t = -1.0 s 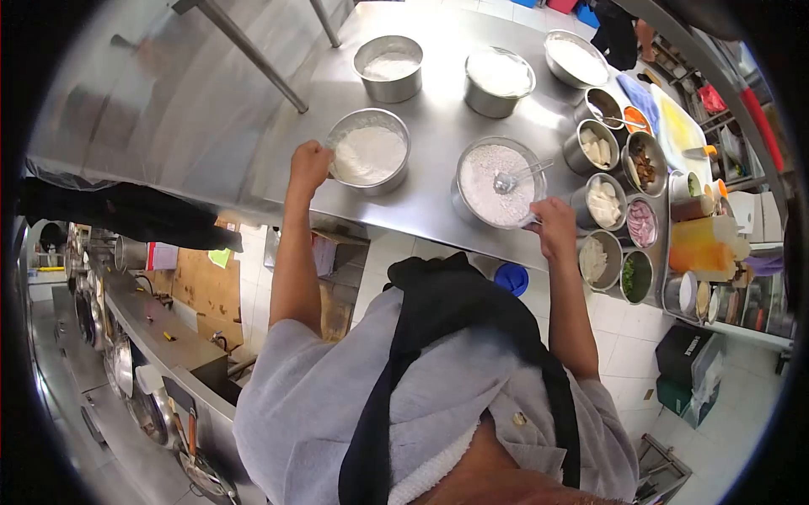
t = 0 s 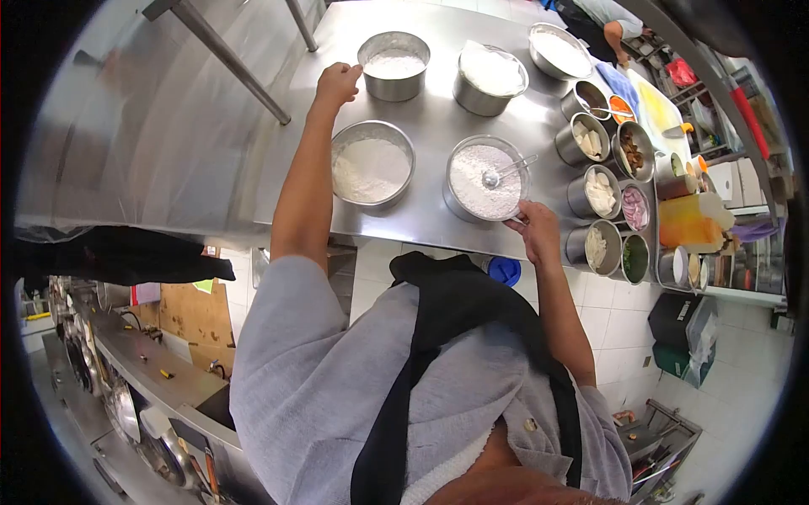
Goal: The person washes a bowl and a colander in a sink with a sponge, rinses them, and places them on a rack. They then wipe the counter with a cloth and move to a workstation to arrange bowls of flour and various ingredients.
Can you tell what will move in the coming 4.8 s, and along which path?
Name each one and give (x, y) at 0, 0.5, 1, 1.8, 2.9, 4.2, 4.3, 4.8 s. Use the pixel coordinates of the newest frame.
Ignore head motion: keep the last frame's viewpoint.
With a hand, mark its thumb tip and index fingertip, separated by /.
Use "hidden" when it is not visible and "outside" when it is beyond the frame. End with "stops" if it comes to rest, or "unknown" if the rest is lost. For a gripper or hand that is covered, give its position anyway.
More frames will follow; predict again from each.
left hand: (359, 68)/(355, 74) (337, 171)/(342, 167) (310, 167)/(315, 169) (301, 193)/(301, 193) (302, 190)/(301, 189) (566, 223)/(561, 208) (625, 257)/(619, 240) unknown
right hand: (523, 202)/(516, 206) (526, 196)/(520, 203) (539, 205)/(529, 217) (530, 330)/(528, 324) (520, 325)/(521, 323) (541, 357)/(533, 359) (550, 350)/(542, 354) (568, 351)/(561, 354)

